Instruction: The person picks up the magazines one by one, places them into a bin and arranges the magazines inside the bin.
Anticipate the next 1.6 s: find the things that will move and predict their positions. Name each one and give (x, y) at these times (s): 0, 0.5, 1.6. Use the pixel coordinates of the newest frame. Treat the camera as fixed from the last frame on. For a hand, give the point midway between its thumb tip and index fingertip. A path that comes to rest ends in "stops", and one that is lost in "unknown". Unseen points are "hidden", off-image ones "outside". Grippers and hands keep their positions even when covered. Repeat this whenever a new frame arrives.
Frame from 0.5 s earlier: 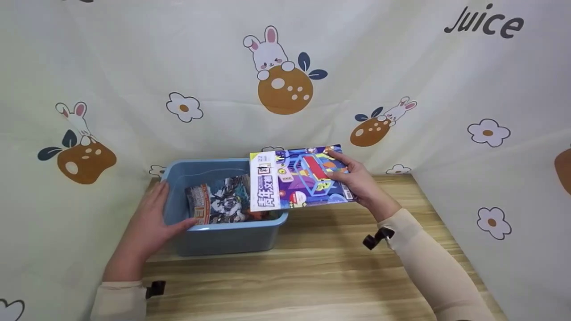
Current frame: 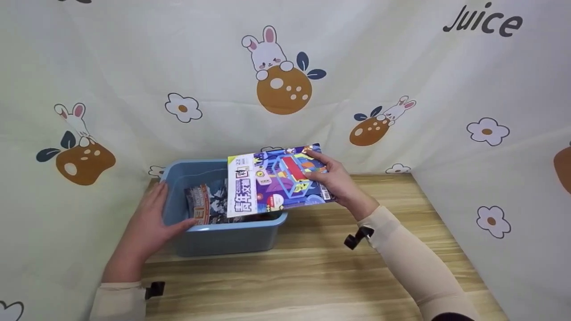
purple illustrated magazine: (278, 181) (257, 184) (229, 189)
right hand: (302, 164) (280, 165) (251, 171)

